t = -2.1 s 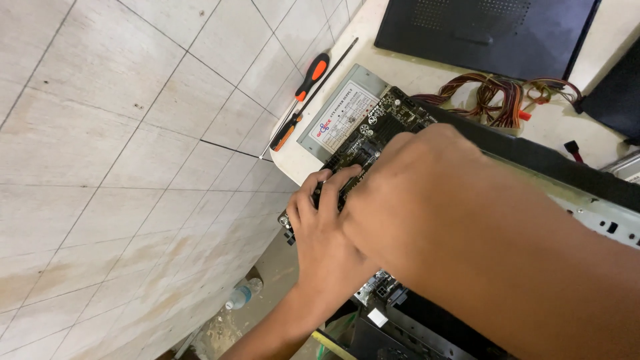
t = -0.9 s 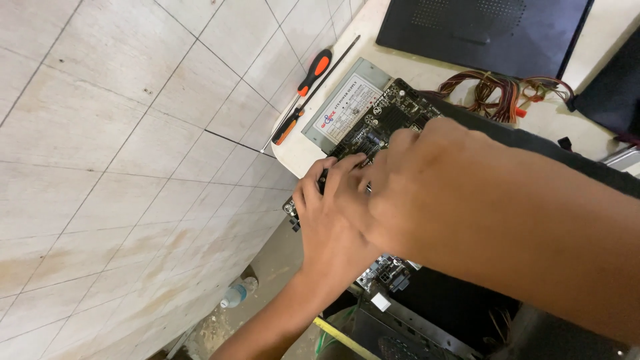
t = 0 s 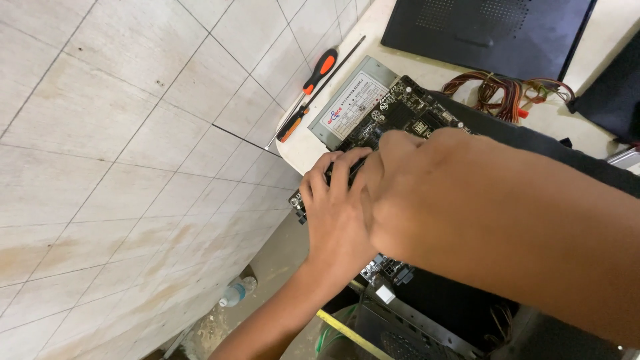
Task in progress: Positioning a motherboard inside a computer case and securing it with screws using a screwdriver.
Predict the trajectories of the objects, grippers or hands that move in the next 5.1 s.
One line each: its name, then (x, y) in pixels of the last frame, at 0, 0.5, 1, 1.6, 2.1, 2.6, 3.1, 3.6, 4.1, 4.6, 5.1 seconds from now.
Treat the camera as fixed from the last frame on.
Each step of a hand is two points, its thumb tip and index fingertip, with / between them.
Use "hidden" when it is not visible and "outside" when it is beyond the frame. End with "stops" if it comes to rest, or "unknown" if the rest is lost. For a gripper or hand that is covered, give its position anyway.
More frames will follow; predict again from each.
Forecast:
yellow-handled screwdriver: hidden hidden hidden hidden hidden hidden hidden hidden (373, 192) (410, 149) (442, 133)
left hand: (387, 194)/(378, 160) (385, 195)/(387, 162) (397, 201)/(385, 158) (397, 201)/(385, 161) (404, 202)/(387, 159) (409, 201)/(389, 163) (405, 202)/(384, 164) (394, 206)/(384, 167) (390, 208)/(381, 172) (377, 170)/(388, 162) (387, 167)/(398, 158)
right hand: (453, 188)/(430, 209) (413, 190)/(455, 224) (429, 177)/(410, 183) (472, 171)/(456, 220) (466, 169)/(454, 197) (473, 178)/(436, 186) (430, 153)/(428, 188) (441, 168)/(407, 192) (388, 200)/(375, 180) (414, 165)/(386, 150) (440, 159)/(425, 120)

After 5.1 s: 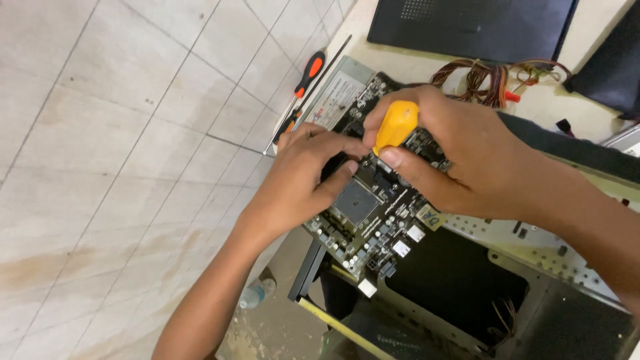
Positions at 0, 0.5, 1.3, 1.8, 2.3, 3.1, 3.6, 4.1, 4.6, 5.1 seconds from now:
yellow-handled screwdriver: (390, 133) (408, 108) (412, 102) (402, 127) (393, 136) (386, 167) (343, 163) hidden hidden hidden
left hand: (356, 168)/(367, 158) (357, 161)/(345, 167) (360, 164)/(340, 169) (357, 176)/(367, 170) (358, 171)/(367, 171) (358, 172)/(367, 169) (362, 183)/(367, 165) (349, 199)/(366, 181) (362, 207)/(359, 168) (340, 199)/(355, 170)
right hand: (389, 158)/(375, 122) (404, 131)/(401, 82) (400, 126)/(409, 85) (391, 147)/(389, 110) (384, 155)/(381, 125) (365, 192)/(378, 151) (336, 193)/(323, 137) (412, 202)/(380, 221) (420, 174)/(415, 214) (400, 196)/(370, 220)

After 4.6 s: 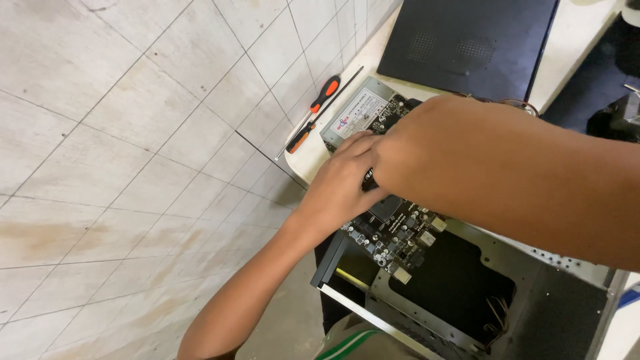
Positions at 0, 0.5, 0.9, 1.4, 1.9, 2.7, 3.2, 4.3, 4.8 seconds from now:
black motherboard: (386, 186) (386, 186) (387, 186) (386, 187) (387, 187) (388, 189) (392, 188) (394, 189) (397, 192)
left hand: (395, 188)/(395, 155) (374, 182)/(391, 157) (396, 189)/(391, 144) (395, 189)/(391, 146) (399, 188)/(397, 144) (395, 188)/(392, 139) (398, 187)/(384, 139) (402, 184)/(391, 154) (409, 185)/(391, 165)
right hand: (455, 154)/(454, 182) (435, 173)/(408, 194) (447, 161)/(427, 155) (443, 163)/(433, 173) (435, 159)/(426, 165) (389, 159)/(413, 170) (381, 161)/(397, 165) (399, 158)/(396, 158) (394, 166)/(394, 166)

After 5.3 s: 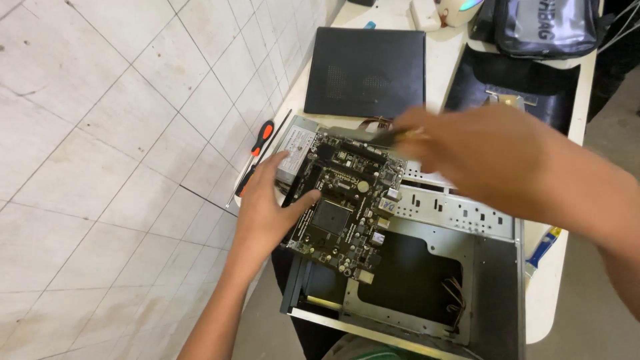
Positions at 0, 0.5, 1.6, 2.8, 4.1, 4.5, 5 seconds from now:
black motherboard: (343, 202) (344, 203) (369, 203) (406, 178) stops
yellow-handled screwdriver: (402, 136) (496, 176) (521, 176) (515, 182) (534, 214) (528, 214) (528, 214)
left hand: (321, 194)/(289, 152) (313, 199)/(301, 184) (335, 196)/(312, 168) (398, 153)/(393, 136) (390, 169)/(381, 143) (367, 175)/(358, 149) (369, 179)/(359, 153)
right hand: (420, 151)/(418, 149) (502, 185)/(484, 199) (508, 183)/(495, 200) (482, 198)/(483, 194) (524, 206)/(533, 207) (552, 135)/(560, 135) (510, 133)/(504, 91)

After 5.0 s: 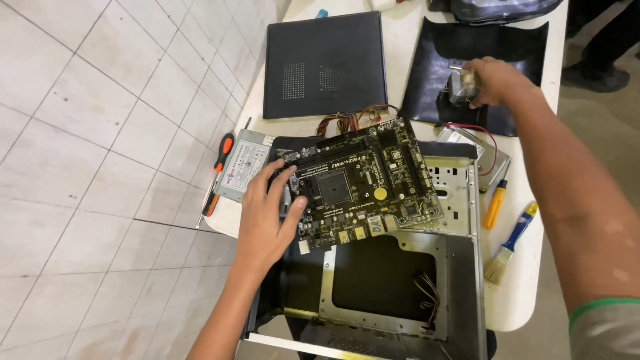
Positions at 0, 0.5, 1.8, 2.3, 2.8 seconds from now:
black motherboard: (358, 184) (358, 184) (354, 186) (351, 187) (338, 196)
finned metal CPU heatsink: (463, 85) (488, 53) (389, 130) (382, 133) (336, 155)
left hand: (301, 196)/(294, 166) (293, 197)/(288, 166) (291, 201)/(289, 183) (291, 202)/(289, 183) (304, 217)/(281, 154)
right hand: (476, 110)/(465, 65) (494, 88)/(502, 32) (427, 165)/(371, 91) (422, 168)/(364, 96) (366, 194)/(323, 131)

